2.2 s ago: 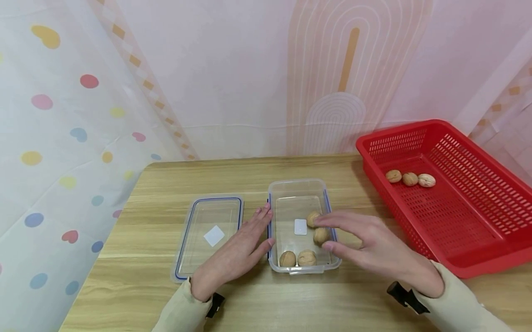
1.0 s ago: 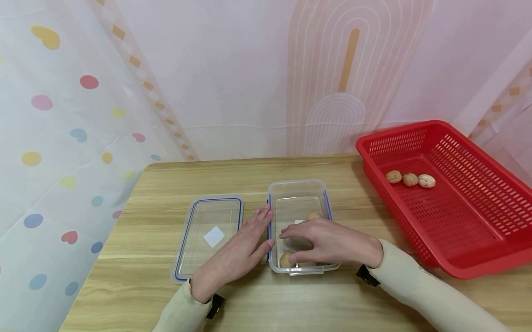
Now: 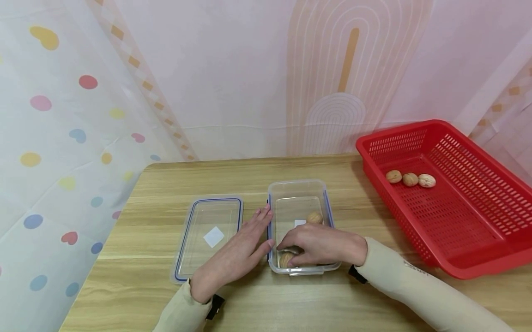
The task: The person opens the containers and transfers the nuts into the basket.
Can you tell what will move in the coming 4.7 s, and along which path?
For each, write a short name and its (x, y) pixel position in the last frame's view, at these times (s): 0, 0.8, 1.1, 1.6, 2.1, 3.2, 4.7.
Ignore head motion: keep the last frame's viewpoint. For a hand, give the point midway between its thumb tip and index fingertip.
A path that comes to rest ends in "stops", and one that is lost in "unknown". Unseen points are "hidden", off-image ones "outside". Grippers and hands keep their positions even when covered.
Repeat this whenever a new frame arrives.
light brown walnut: (286, 261) (286, 260) (287, 257) (291, 251) (295, 250) (318, 246) (411, 215)
right hand: (271, 257) (273, 259) (273, 255) (276, 251) (281, 250) (304, 247) (395, 219)

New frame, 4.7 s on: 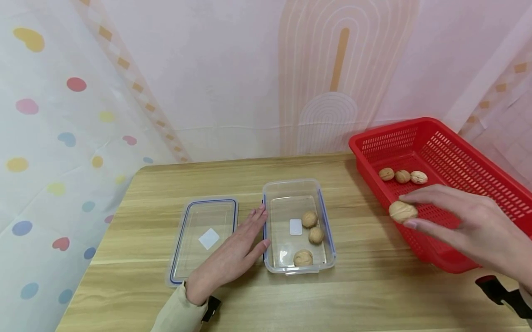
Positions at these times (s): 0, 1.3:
light brown walnut: (402, 212) (407, 176)
right hand: (388, 217) (394, 177)

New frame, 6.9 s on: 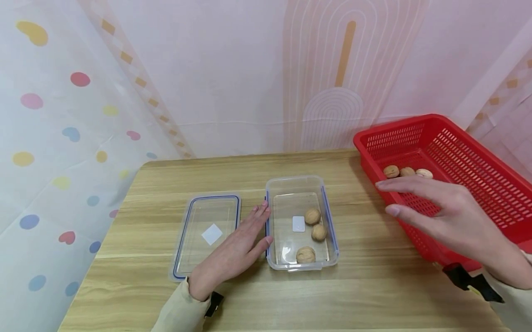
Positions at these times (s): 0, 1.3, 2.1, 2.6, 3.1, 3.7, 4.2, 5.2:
large pale walnut: (305, 255) (305, 255) (305, 255) (305, 255) (304, 256) (302, 251) (303, 242) (324, 234)
right hand: (370, 203) (297, 235) (285, 239) (286, 249) (289, 256) (287, 250) (289, 242) (312, 233)

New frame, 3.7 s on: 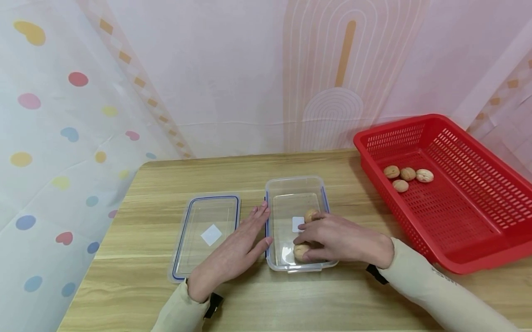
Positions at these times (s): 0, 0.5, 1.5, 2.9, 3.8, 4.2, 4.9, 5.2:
large pale walnut: (302, 252) (303, 243) (324, 235) (389, 215) (433, 199) (438, 187) (434, 178) hidden
right hand: (287, 251) (288, 243) (312, 234) (377, 218) (418, 202) (428, 189) (422, 177) unknown

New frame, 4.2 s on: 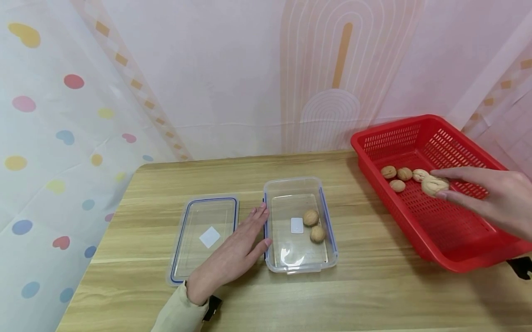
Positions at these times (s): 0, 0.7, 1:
right hand: (425, 188) (419, 177) unknown

